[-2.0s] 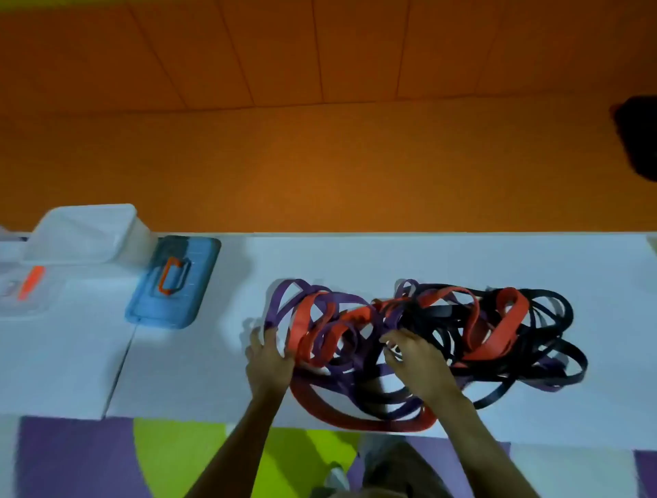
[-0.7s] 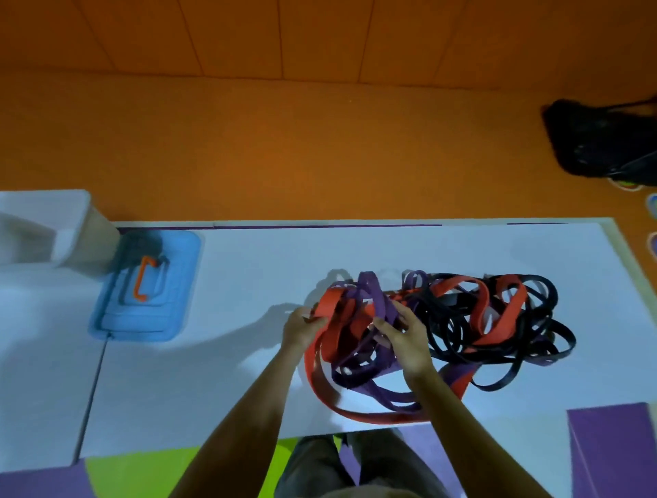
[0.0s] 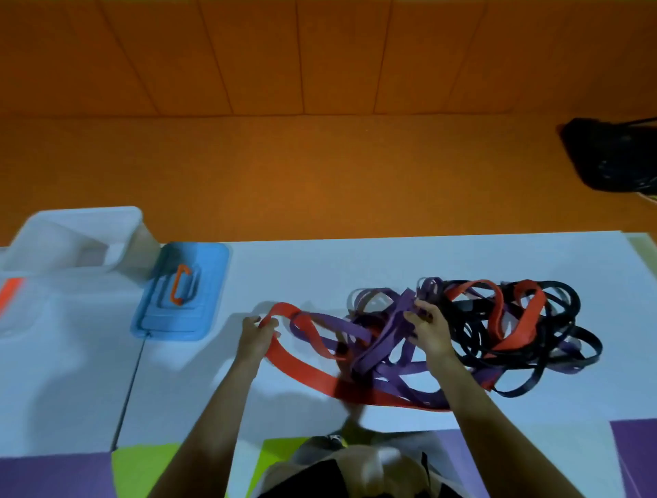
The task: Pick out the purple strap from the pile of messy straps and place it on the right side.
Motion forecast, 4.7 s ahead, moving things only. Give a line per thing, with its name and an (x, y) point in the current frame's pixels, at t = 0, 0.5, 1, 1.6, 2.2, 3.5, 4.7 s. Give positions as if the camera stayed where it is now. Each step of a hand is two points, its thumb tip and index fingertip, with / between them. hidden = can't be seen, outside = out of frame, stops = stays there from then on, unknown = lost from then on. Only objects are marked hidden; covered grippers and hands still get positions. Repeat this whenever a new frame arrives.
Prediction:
purple strap: (378, 347) (366, 344) (331, 344) (358, 341) (363, 359) (354, 356) (333, 341)
red strap: (344, 382) (347, 381) (348, 364) (338, 378) (372, 314) stops
left hand: (277, 323)/(268, 322) (277, 330)/(267, 305) (277, 319)/(290, 316) (246, 323)/(256, 310) (356, 332)/(352, 332) (337, 328)/(340, 312) (311, 293)/(310, 284)
right hand: (405, 316)/(412, 305) (388, 329)/(388, 308) (326, 341)/(319, 308) (377, 340)/(369, 330) (385, 355)/(384, 340) (377, 322)/(381, 334) (382, 306)/(377, 302)

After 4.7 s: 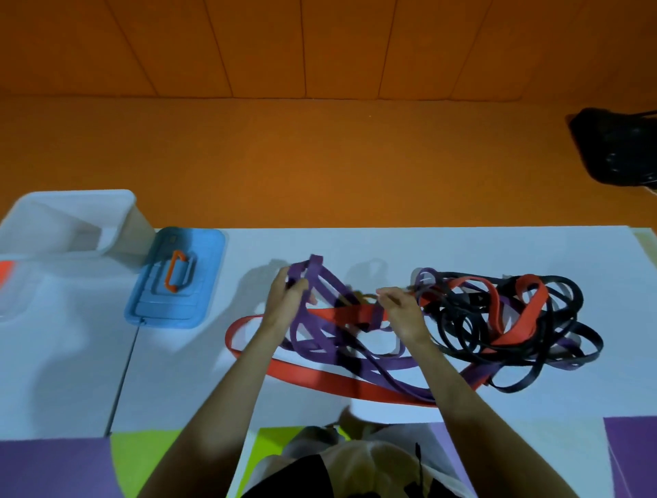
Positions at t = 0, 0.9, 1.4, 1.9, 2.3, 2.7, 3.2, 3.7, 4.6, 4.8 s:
purple strap: (328, 334) (308, 340) (317, 335) (320, 330) (317, 336) (307, 342) (291, 327) (285, 299) (262, 286) (302, 283)
red strap: (359, 314) (350, 298) (353, 293) (356, 290) (359, 297) (359, 301) (355, 321) (345, 310) (347, 336) (363, 334)
purple strap: (474, 373) (474, 373) (440, 361) (420, 292) (429, 318) (437, 334) stops
left hand: (307, 284)/(307, 275) (239, 305)/(246, 317) (252, 301)/(244, 308) (276, 292)/(258, 274) (267, 290)/(246, 258) (266, 295)/(244, 269) (250, 287)/(230, 274) (263, 278)/(254, 238) (268, 285)/(272, 255) (303, 294)/(319, 266)
right hand: (380, 299)/(375, 295) (350, 372)/(351, 333) (377, 327)/(376, 315) (400, 284)/(403, 294) (425, 316)/(466, 299) (378, 359)/(375, 331) (390, 351)/(388, 340) (359, 319)/(349, 300) (359, 333)/(354, 318) (361, 283)/(341, 287)

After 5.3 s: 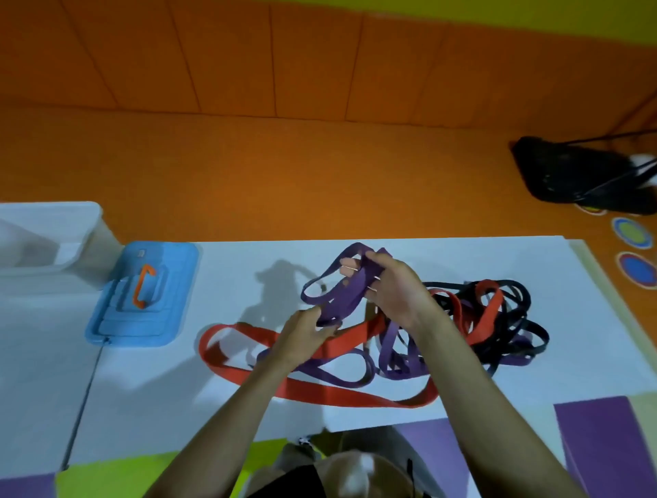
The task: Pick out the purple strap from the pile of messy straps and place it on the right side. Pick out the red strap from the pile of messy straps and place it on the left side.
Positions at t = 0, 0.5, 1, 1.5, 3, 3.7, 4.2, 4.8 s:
purple strap: (341, 300) (403, 274) (563, 234) outside (573, 328) stops
red strap: (354, 335) (354, 335) (354, 335) (354, 335) (354, 335) (355, 334) (357, 302) (354, 302)
purple strap: (406, 354) (406, 354) (406, 354) (406, 354) (406, 354) (410, 310) (414, 315) (411, 297)
tangled black straps: (483, 323) (483, 323) (483, 323) (483, 323) (487, 323) (478, 325) (485, 322) (492, 309)
left hand: (342, 324)/(333, 316) (489, 216)/(460, 219) outside outside (455, 319)/(451, 307) (322, 357)/(323, 346) (329, 308)/(324, 290) (391, 310)/(393, 306)
right hand: (368, 254)/(356, 259) (487, 226)/(476, 207) (553, 232)/(583, 213) outside (533, 312)/(528, 303) (409, 362)/(398, 335) (427, 332)/(421, 318) (417, 319)/(404, 320)

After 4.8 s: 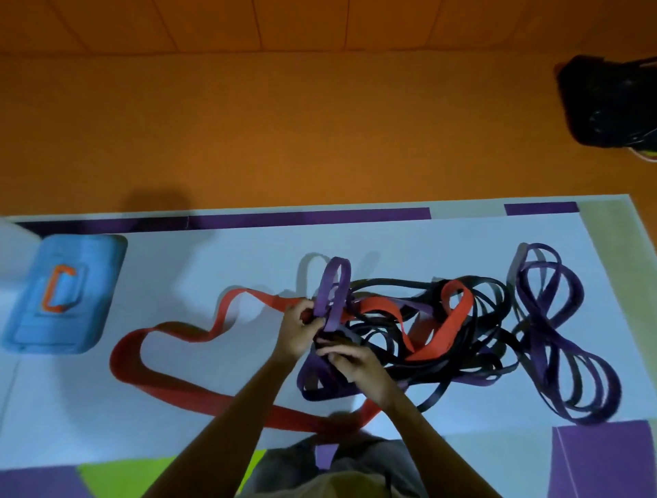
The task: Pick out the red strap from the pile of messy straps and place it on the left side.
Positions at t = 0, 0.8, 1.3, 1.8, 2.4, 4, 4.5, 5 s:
red strap: (287, 305) (287, 305) (287, 305) (287, 305) (287, 305) hidden hidden (295, 346)
purple strap: (331, 318) (333, 360) (306, 352) (298, 354) (281, 328) (263, 349) (260, 350) (257, 352)
tangled black straps: (431, 334) (419, 341) (412, 346) (424, 342) (421, 337) stops
left hand: (321, 323)/(322, 318) (278, 378)/(272, 357) (221, 351)/(227, 348) (214, 361)/(228, 336) (275, 342)/(265, 332) unknown

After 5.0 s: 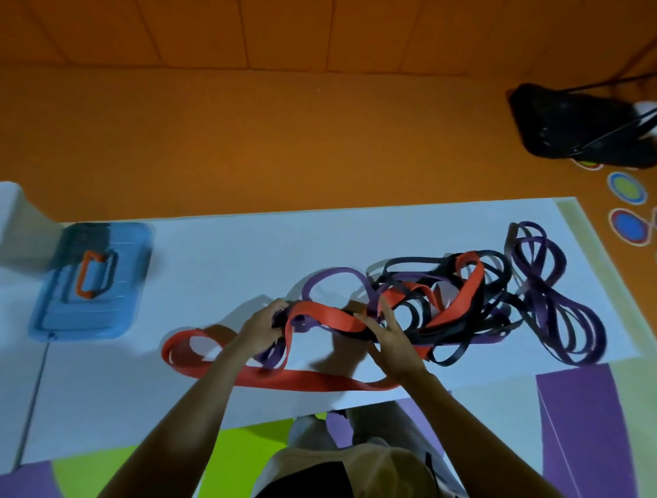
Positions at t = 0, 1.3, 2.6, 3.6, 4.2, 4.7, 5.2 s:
red strap: (331, 317) (343, 282) (343, 267) (319, 279) (338, 273) stops
purple strap: (303, 318) (321, 305) (312, 287) (348, 304) (347, 279) (341, 306) (336, 307)
left hand: (287, 326)/(296, 309) (326, 302)/(303, 291) (296, 212)/(285, 203) (278, 255)/(282, 240) (363, 293)/(357, 260) (320, 283)/(314, 267) (305, 312)/(303, 288)
right hand: (372, 347)/(358, 314) (410, 273)/(408, 260) (297, 311)/(314, 264) (368, 315)/(364, 311) (357, 294)/(344, 283) (393, 293)/(390, 287) (428, 311)/(426, 299)

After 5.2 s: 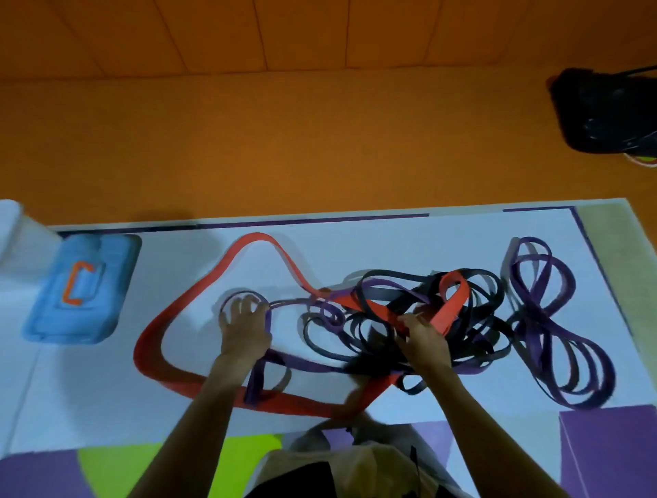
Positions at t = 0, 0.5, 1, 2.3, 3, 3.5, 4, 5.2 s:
red strap: (311, 291) (338, 298) (331, 297) (330, 293) (358, 300) (367, 299) (364, 304) (382, 307)
purple strap: (308, 323) (330, 293) (318, 278) (306, 270) stops
tangled black straps: (416, 329) (421, 326) (419, 326) (402, 326) (417, 320) (423, 326) (426, 322) (429, 332)
left hand: (265, 330)/(267, 305) (328, 288)/(325, 291) (322, 273)/(304, 278) (305, 294)/(310, 290) (449, 345)/(432, 310) (424, 331)/(422, 318) (452, 311)/(432, 302) (368, 309)/(355, 313)
right hand: (399, 335)/(399, 322) (419, 313)/(415, 308) (422, 311)/(422, 302) (441, 337)/(437, 322) (491, 338)/(485, 331) (495, 344)/(489, 341) (490, 305)/(494, 305) (485, 318)/(477, 307)

